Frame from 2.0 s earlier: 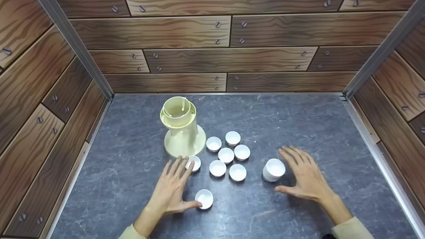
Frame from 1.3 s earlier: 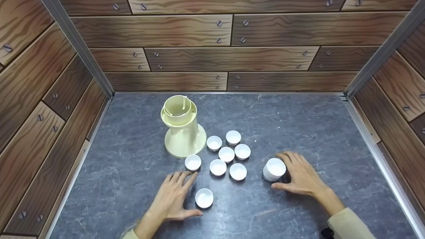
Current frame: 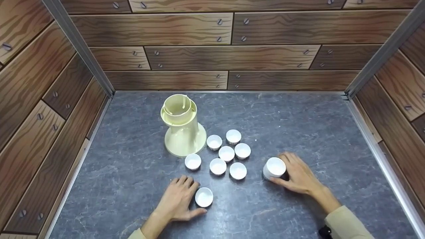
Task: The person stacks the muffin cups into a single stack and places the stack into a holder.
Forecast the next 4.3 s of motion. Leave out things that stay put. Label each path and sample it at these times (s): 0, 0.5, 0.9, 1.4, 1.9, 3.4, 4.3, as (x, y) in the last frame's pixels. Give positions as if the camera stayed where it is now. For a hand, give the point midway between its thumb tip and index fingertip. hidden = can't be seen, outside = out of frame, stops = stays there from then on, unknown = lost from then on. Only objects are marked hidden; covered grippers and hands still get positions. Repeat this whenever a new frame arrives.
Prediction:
white muffin cup: (204, 197) (204, 197) (205, 196) (208, 194) (215, 191) (238, 176) (247, 170)
left hand: (208, 200) (210, 199) (210, 198) (213, 196) (219, 192) (241, 177) (249, 171)

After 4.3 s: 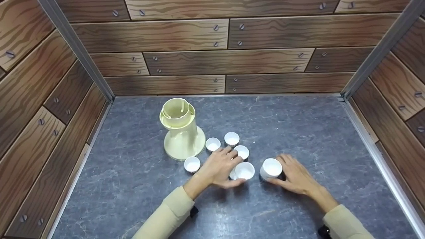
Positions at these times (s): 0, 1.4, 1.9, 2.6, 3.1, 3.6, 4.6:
white muffin cup: (245, 171) (259, 166) (268, 161) (271, 161) (273, 163) (274, 166) (273, 167)
left hand: (247, 172) (261, 167) (270, 163) (273, 163) (274, 164) (276, 166) (275, 168)

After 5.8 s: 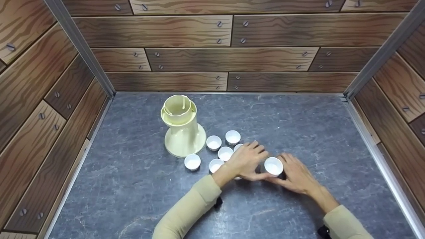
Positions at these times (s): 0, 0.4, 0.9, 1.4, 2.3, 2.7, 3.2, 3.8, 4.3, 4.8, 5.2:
left hand: (273, 168) (267, 166) (258, 167) (246, 168) (235, 167) (229, 167) (224, 168) stops

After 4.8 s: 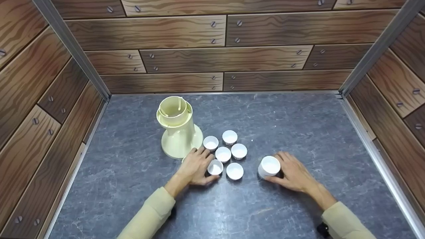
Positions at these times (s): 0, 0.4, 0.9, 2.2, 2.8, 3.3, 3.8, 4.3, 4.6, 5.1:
white muffin cup: (215, 167) (214, 168) (212, 169) (219, 166) (228, 165) (237, 164) (246, 164) (254, 165) (257, 164) (262, 162)
left hand: (222, 169) (221, 169) (219, 170) (225, 168) (233, 166) (242, 167) (250, 166) (258, 167) (262, 165) (267, 164)

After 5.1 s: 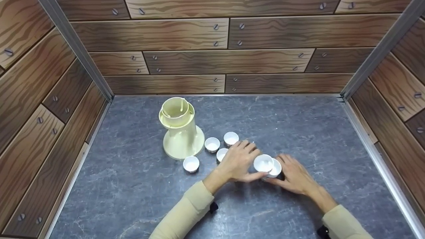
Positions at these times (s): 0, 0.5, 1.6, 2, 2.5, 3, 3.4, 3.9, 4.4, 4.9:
white muffin cup: (264, 163) (267, 163) (272, 164) stops
left hand: (268, 166) (271, 166) (276, 166) stops

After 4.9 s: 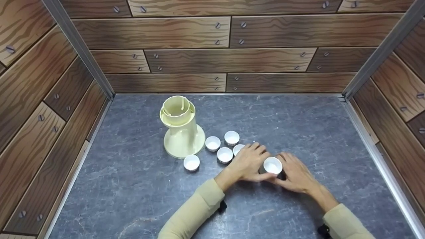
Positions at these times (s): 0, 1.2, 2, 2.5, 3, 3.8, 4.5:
left hand: (276, 168) (263, 166) (251, 169) (246, 173) (244, 176) (242, 176) (241, 175)

